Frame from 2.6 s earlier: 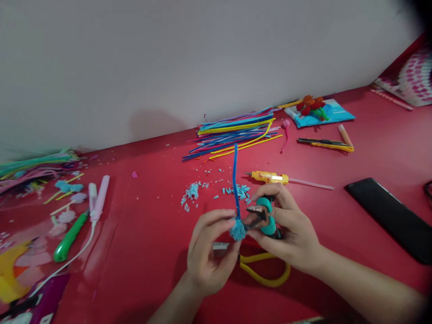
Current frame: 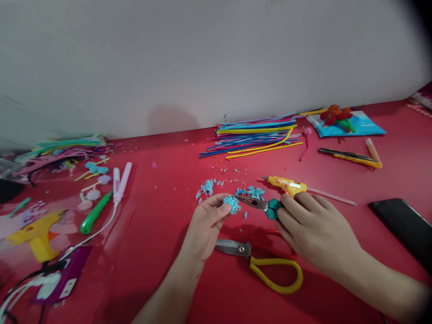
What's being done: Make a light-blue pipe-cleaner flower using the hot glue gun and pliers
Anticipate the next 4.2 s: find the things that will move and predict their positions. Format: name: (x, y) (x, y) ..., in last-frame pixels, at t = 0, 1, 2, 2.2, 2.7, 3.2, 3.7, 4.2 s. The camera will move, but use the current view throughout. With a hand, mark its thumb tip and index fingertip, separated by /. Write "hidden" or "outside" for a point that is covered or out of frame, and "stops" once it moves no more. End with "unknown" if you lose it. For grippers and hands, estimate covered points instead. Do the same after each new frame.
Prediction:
light-blue pipe-cleaner flower with blue stem: (232, 204) (225, 197) (230, 201) (230, 201) (230, 202) (230, 200) (246, 216) (245, 211)
teal and black pliers: (271, 209) (273, 214) (270, 214) (269, 214) (271, 210) (276, 207) (264, 196) (265, 197)
left hand: (231, 206)/(230, 197) (224, 203)/(222, 191) (227, 209)/(227, 197) (227, 207)/(228, 196) (229, 207)/(229, 200) (230, 209)/(228, 198) (247, 226)/(247, 209) (246, 219)/(243, 204)
right hand: (283, 218)/(282, 220) (275, 222)/(276, 226) (273, 222)/(283, 234) (273, 222)/(282, 235) (274, 219)/(278, 226) (282, 217)/(285, 217) (259, 213)/(254, 212) (261, 211)/(253, 209)

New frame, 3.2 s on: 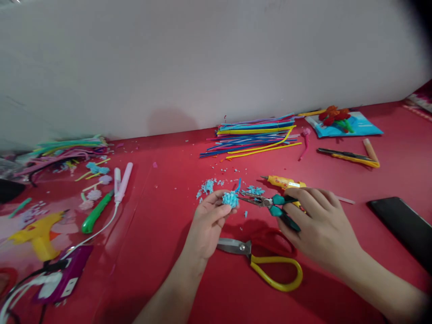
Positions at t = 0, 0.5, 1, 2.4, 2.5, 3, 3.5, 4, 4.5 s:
light-blue pipe-cleaner flower with blue stem: (231, 199) (249, 213) (248, 209) (281, 227) (281, 218) (247, 196) (221, 187) (179, 177) (194, 180)
teal and black pliers: (275, 205) (262, 195) (264, 196) (265, 192) (264, 190) (262, 198) (261, 198) (260, 198) hidden
left hand: (231, 208)/(229, 196) (247, 224)/(247, 207) (246, 217)/(243, 203) (266, 226)/(273, 224) (270, 225)/(272, 221) (253, 197)/(249, 202) (224, 186)/(221, 187) (190, 182)/(188, 182) (205, 184)/(204, 184)
right hand: (282, 215)/(285, 215) (259, 211)/(254, 210) (261, 209)/(254, 207) (263, 217)/(262, 217) (262, 217)/(261, 217) (258, 218)/(254, 216) (260, 219)/(261, 226) (266, 215)/(269, 219) unknown

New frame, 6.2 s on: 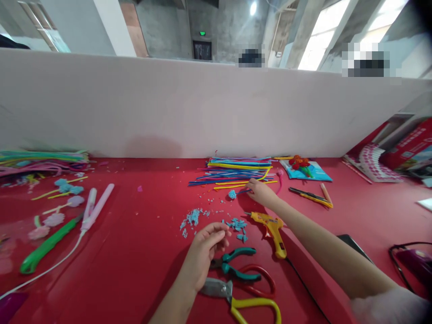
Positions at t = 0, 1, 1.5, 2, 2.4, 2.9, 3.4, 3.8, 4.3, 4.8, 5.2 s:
blue pipe cleaner: hidden hidden hidden hidden (240, 164) (252, 193) (227, 148) (245, 157) (293, 196) (301, 189) (304, 203)
bent yellow pipe cleaner: (246, 184) (246, 184) hidden hidden hidden (278, 203) (263, 196) (262, 161) (283, 168) stops
left hand: (225, 233)/(227, 231) (216, 229)/(217, 232) (217, 230)/(220, 232) (217, 230)/(220, 233) (215, 227)/(217, 227) (211, 223)/(213, 217) (211, 198)/(210, 201) (215, 193)/(214, 196) (248, 218)/(244, 222) (258, 232)/(250, 226) (258, 235)/(253, 227)

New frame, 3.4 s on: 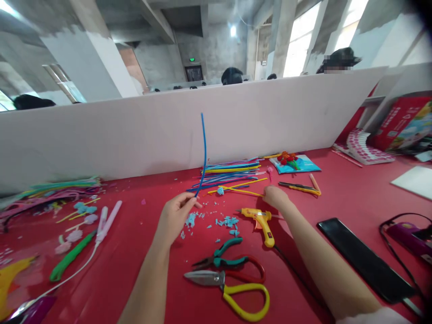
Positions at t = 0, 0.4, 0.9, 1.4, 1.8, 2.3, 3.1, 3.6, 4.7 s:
blue pipe cleaner: (205, 155) (222, 160) (259, 186) (262, 178) (262, 189) (264, 199) (261, 210) (254, 206) (285, 202)
bent yellow pipe cleaner: (253, 193) (244, 162) stops
left hand: (196, 198)/(197, 201) (199, 193)/(200, 197) (223, 209)/(222, 214) (229, 218)/(226, 216) (227, 219)/(225, 214) (232, 219)/(233, 214) (236, 209)/(231, 207) (234, 206)/(228, 204) (231, 214)/(235, 219)
right hand: (261, 193)/(262, 188) (254, 182)/(255, 176) (229, 206)/(224, 209) (236, 202)/(234, 205) (239, 203)/(234, 204) (237, 207)/(234, 211) (239, 202)/(233, 207) (239, 202)/(235, 206) (241, 213)/(240, 217)

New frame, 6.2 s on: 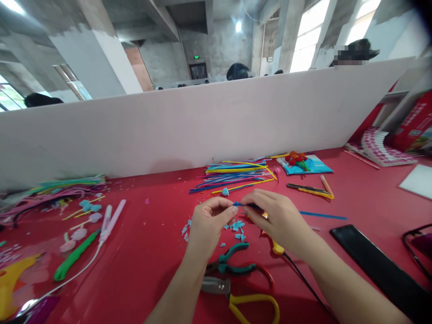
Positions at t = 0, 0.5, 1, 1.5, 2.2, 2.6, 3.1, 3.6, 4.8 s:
blue pipe cleaner: (287, 212) (305, 207) (291, 209) (292, 203) (287, 215) (256, 206) (281, 219) (249, 207) (240, 210)
left hand: (237, 209)/(235, 213) (228, 218)/(231, 224) (232, 208)/(232, 213) (236, 217)/(239, 222) (227, 204)/(229, 209) (238, 217)/(239, 218) (227, 205)/(231, 209) (236, 216)/(237, 216) (237, 212)/(235, 213)
right hand: (246, 208)/(243, 210) (240, 218)/(240, 223) (243, 212)/(241, 217) (246, 216)/(247, 221) (240, 214)/(239, 218) (243, 208)/(245, 214) (241, 213)/(239, 220) (241, 208)/(242, 214) (240, 205)/(243, 215)

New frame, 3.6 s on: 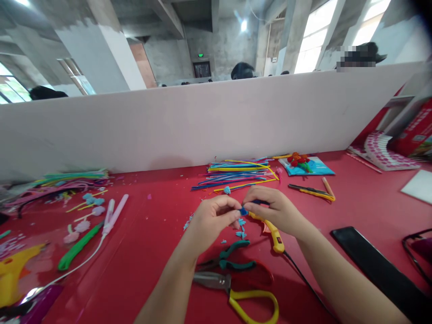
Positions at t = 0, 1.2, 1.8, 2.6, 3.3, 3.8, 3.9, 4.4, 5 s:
blue pipe cleaner: (252, 204) (243, 207) (260, 207) (245, 208) (241, 203) (248, 216) (243, 207) (241, 208) (234, 198)
left hand: (239, 212)/(241, 213) (240, 209)/(238, 209) (232, 210)/(238, 215) (235, 211)/(239, 216) (232, 207)/(236, 211) (245, 218)/(242, 218) (240, 209)/(238, 210) (235, 210)/(239, 215) (228, 200)/(230, 202)
right hand: (245, 205)/(245, 211) (244, 202)/(246, 212) (246, 209)/(247, 216) (256, 209)/(255, 216) (249, 212)/(249, 220) (252, 210)/(249, 216) (250, 205)/(247, 214) (248, 212)/(249, 219) (241, 208)/(242, 218)

